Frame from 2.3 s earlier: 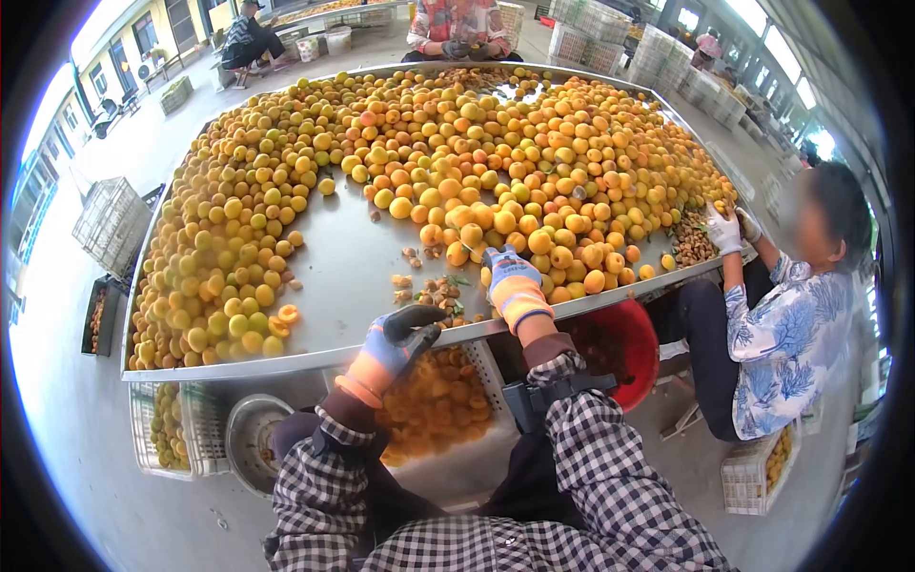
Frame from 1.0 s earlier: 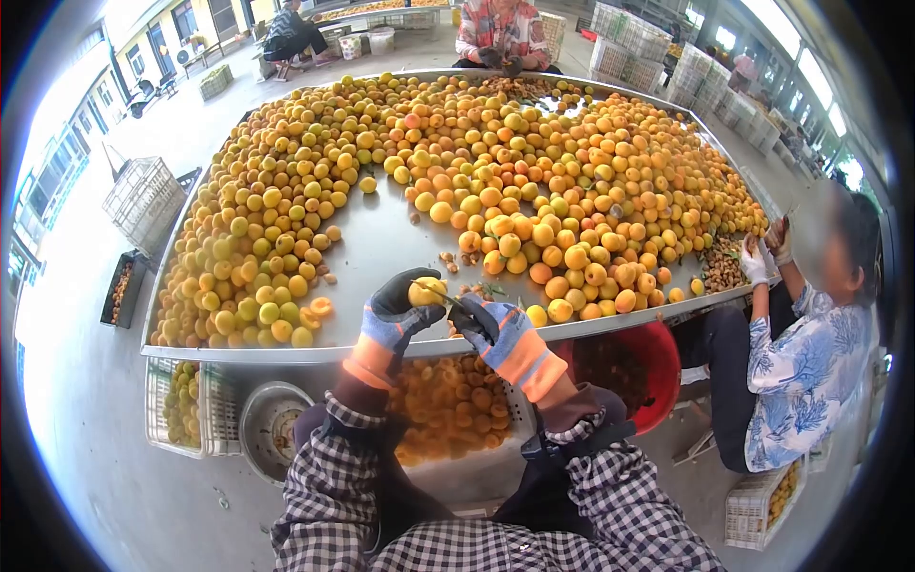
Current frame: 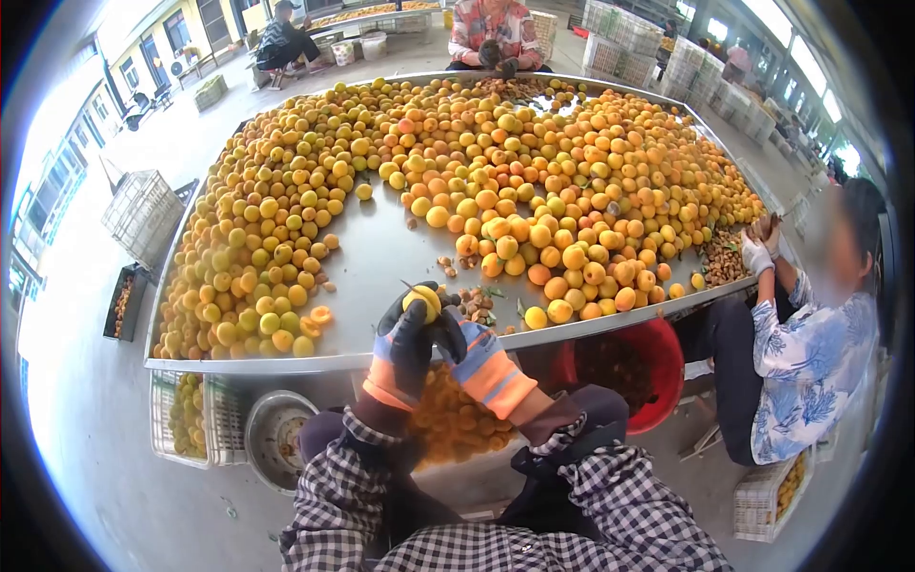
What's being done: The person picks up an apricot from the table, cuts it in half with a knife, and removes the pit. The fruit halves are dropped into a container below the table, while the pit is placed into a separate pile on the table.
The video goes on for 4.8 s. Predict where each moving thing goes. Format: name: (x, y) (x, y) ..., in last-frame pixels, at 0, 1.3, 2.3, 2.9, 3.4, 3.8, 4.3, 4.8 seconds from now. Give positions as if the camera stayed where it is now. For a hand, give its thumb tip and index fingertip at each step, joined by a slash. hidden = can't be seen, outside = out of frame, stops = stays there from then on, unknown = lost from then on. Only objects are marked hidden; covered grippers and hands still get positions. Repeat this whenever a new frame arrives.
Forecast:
curved knife with red handle: (429, 299) (436, 298) (431, 300) (459, 287) hidden hidden hidden (488, 274)
yellow apricot: (422, 302) (429, 299) (416, 297) (448, 295) (432, 300) (443, 303) (442, 314) (430, 312)
left hand: (425, 306)/(438, 284) (436, 305)/(435, 285) (394, 289)/(435, 301) (460, 312)/(455, 283) (445, 311)/(440, 289) (454, 317)/(449, 294) (448, 326)/(453, 299) (439, 324)/(443, 289)
right hand: (438, 342)/(435, 319) (441, 337)/(443, 315) (434, 343)/(435, 323) (465, 327)/(466, 300) (434, 336)/(431, 309) (441, 330)/(444, 297) (446, 342)/(444, 309) (471, 300)/(476, 273)

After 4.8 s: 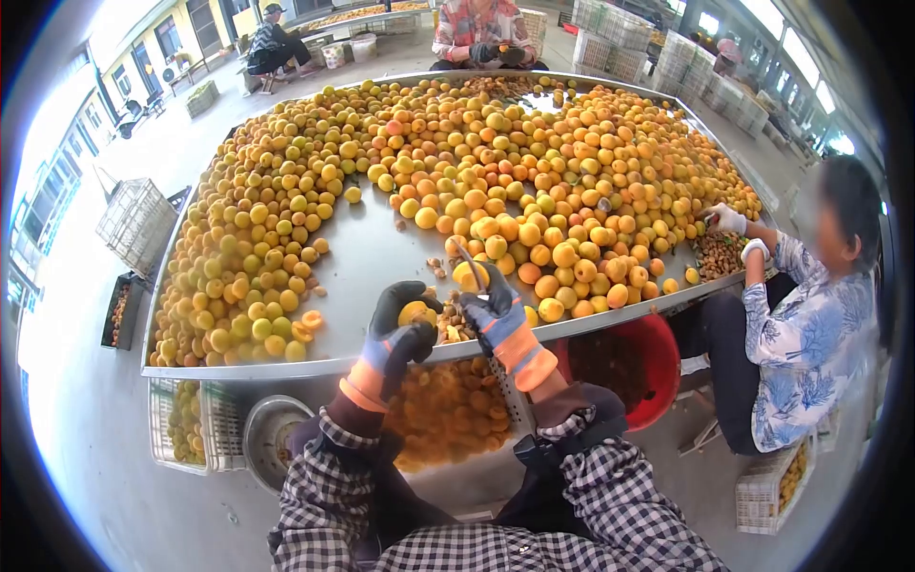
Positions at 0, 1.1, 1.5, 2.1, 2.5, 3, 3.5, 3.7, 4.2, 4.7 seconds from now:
curved knife with red handle: (475, 275) (556, 252) (551, 248) (544, 267) (535, 274) (587, 248) (552, 264) (544, 261) (553, 259) (545, 280)
yellow apricot: (416, 315) (470, 340) (463, 340) (474, 338) (473, 343) (456, 328) (463, 336) (458, 334) (466, 336) (470, 339)
left hand: (425, 326)/(428, 291) (487, 349)/(484, 325) (483, 348)/(476, 324) (484, 350)/(484, 327) (480, 356)/(480, 332) (476, 336)/(470, 307) (482, 345)/(476, 326) (472, 335)/(467, 322) (481, 341)/(475, 322) (486, 344)/(480, 326)
right hand: (458, 301)/(463, 274) (522, 260)/(507, 251) (531, 254)/(508, 251) (529, 260)/(517, 266) (518, 266)/(508, 275) (569, 242)/(546, 236) (515, 264)/(509, 254) (509, 262)/(504, 253) (537, 253)/(518, 264) (530, 267)/(519, 281)

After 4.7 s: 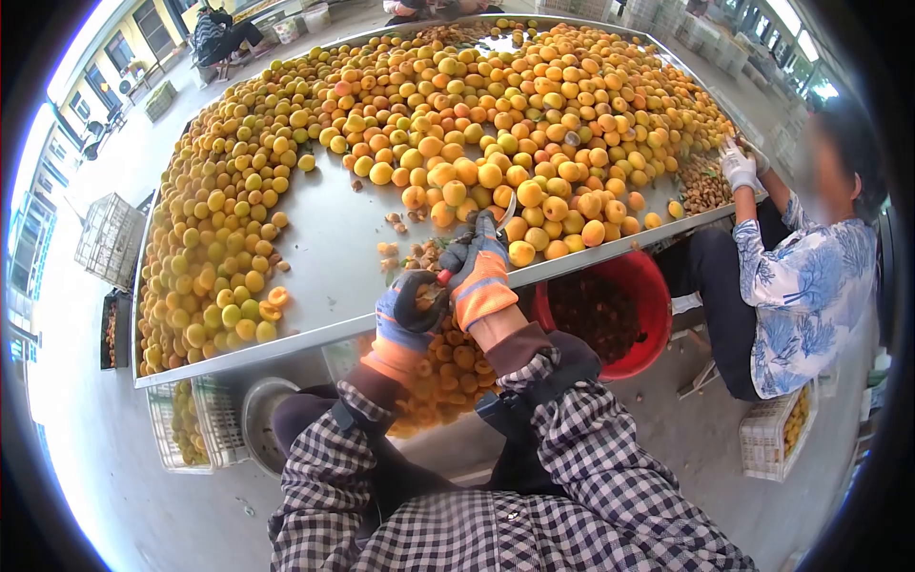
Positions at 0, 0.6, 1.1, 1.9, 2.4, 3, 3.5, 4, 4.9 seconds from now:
curved knife with red handle: (505, 222) (515, 176) (393, 237) (482, 228) (436, 224) (392, 262) (397, 250) (392, 253) (387, 268)
yellow apricot: (427, 295) (385, 265) (395, 265) hidden hidden hidden hidden hidden hidden
yellow apricot: hidden hidden (498, 264) (491, 264) (400, 260) (360, 265) (342, 261) (338, 259) (354, 266)
left hand: (445, 298)/(436, 280) (405, 251)/(404, 252) (360, 231)/(416, 250) (428, 313)/(439, 307) (399, 276)/(393, 247) (375, 275)/(366, 245) (351, 262)/(366, 241) (343, 264)/(363, 242) (370, 284)/(368, 239)
right hand: (487, 209)/(476, 226) (500, 174)/(480, 190) (385, 283)/(384, 257) (494, 256)/(497, 235) (412, 276)/(407, 230) (405, 288)/(405, 273) (402, 284)/(401, 273) (398, 285)/(398, 275) (410, 296)/(398, 271)

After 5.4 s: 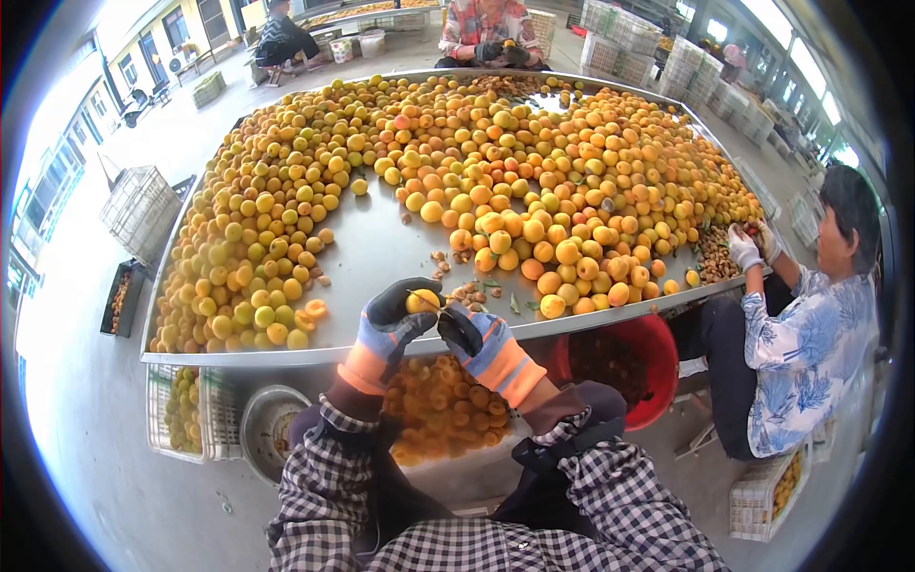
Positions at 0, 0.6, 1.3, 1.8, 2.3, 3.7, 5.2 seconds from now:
curved knife with red handle: (437, 309) (435, 308) (431, 303) (435, 298) (435, 296) (426, 298) (550, 247)
yellow apricot: (423, 302) (425, 302) (417, 301) (420, 295) (422, 293) (420, 291) (439, 314)
left hand: (435, 317)/(433, 284) (435, 316)/(433, 287) (424, 310)/(426, 283) (426, 299)/(428, 279) (431, 298)/(432, 278) (402, 284)/(439, 291) (454, 326)/(460, 298)
right hand: (448, 335)/(447, 319) (437, 335)/(437, 317) (442, 330)/(443, 317) (442, 327)/(442, 308) (438, 328)/(441, 313) (439, 335)/(445, 304) (514, 266)/(506, 258)

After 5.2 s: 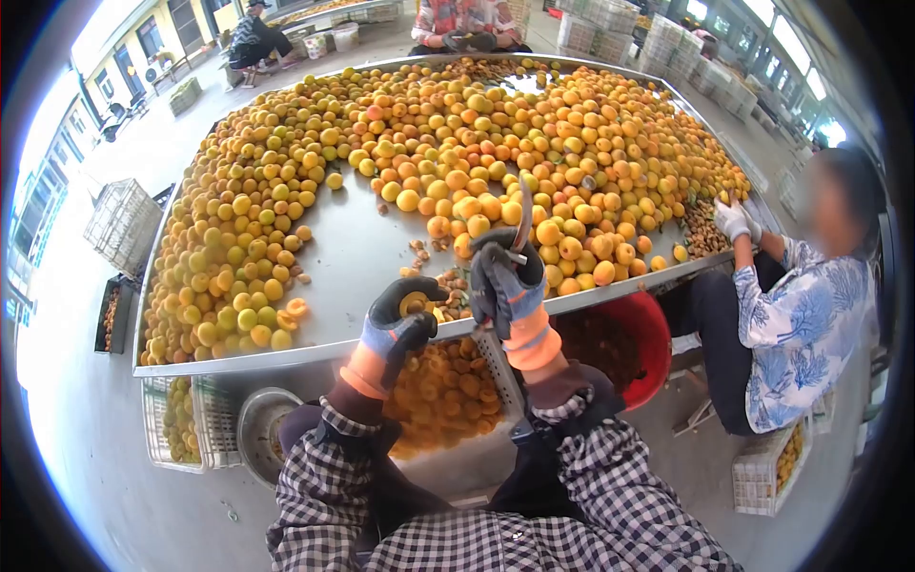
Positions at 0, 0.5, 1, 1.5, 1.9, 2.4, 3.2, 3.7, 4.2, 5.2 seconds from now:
curved knife with red handle: (523, 229) (537, 231) (511, 227) (516, 223) (455, 234) (445, 261) (507, 257) (453, 283) (435, 303) (418, 307)
yellow apricot: (415, 305) (448, 325) (444, 329) (443, 307) (415, 288) (419, 295) hidden hidden hidden hidden
yellow-orange apricot: (536, 288) (536, 288) (536, 288) (536, 288) (536, 288) (536, 288) (463, 283) (420, 291) (417, 298) (425, 298)
left hand: (430, 317)/(435, 287) (461, 333)/(463, 307) (455, 334)/(458, 308) (450, 310)/(454, 293) (407, 260)/(426, 267) (416, 279)/(418, 266) (453, 320)/(447, 293) (427, 313)/(415, 270) (427, 313)/(424, 276) (435, 319)/(426, 270)
right hand: (486, 251)/(479, 243) (502, 238)/(484, 231) (487, 230)/(469, 234) (494, 224)/(478, 237) (431, 247)/(438, 249) (442, 277)/(459, 267) (476, 279)/(476, 275) (453, 310)/(454, 293) (446, 334)/(439, 309) (435, 341)/(432, 298)

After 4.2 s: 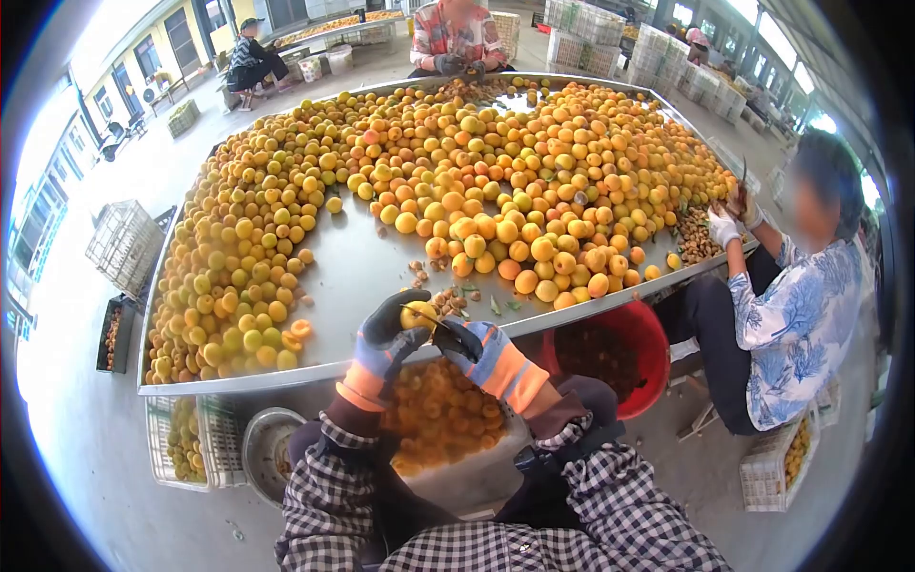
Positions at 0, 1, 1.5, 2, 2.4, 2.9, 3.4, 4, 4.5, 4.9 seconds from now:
curved knife with red handle: (435, 320) (419, 325) (434, 308) (422, 315) (425, 315) (428, 313) (431, 310) (424, 315) (448, 314) (439, 294)
left hand: (427, 329)/(423, 295) (435, 334)/(425, 289) (431, 316)/(430, 290) (406, 309)/(417, 297) (407, 301)/(433, 306) (397, 299)/(427, 307) (432, 321)/(431, 303) (420, 332)/(431, 310) (397, 329)/(408, 288) (427, 336)/(431, 296)
right hand: (446, 349)/(438, 326) (436, 357)/(432, 316) (439, 336)/(444, 319) (426, 345)/(424, 333) (419, 352)/(422, 338) (421, 346)/(431, 323) (431, 345)/(426, 299) (429, 344)/(425, 298) (458, 339)/(440, 302) (435, 324)/(441, 307)

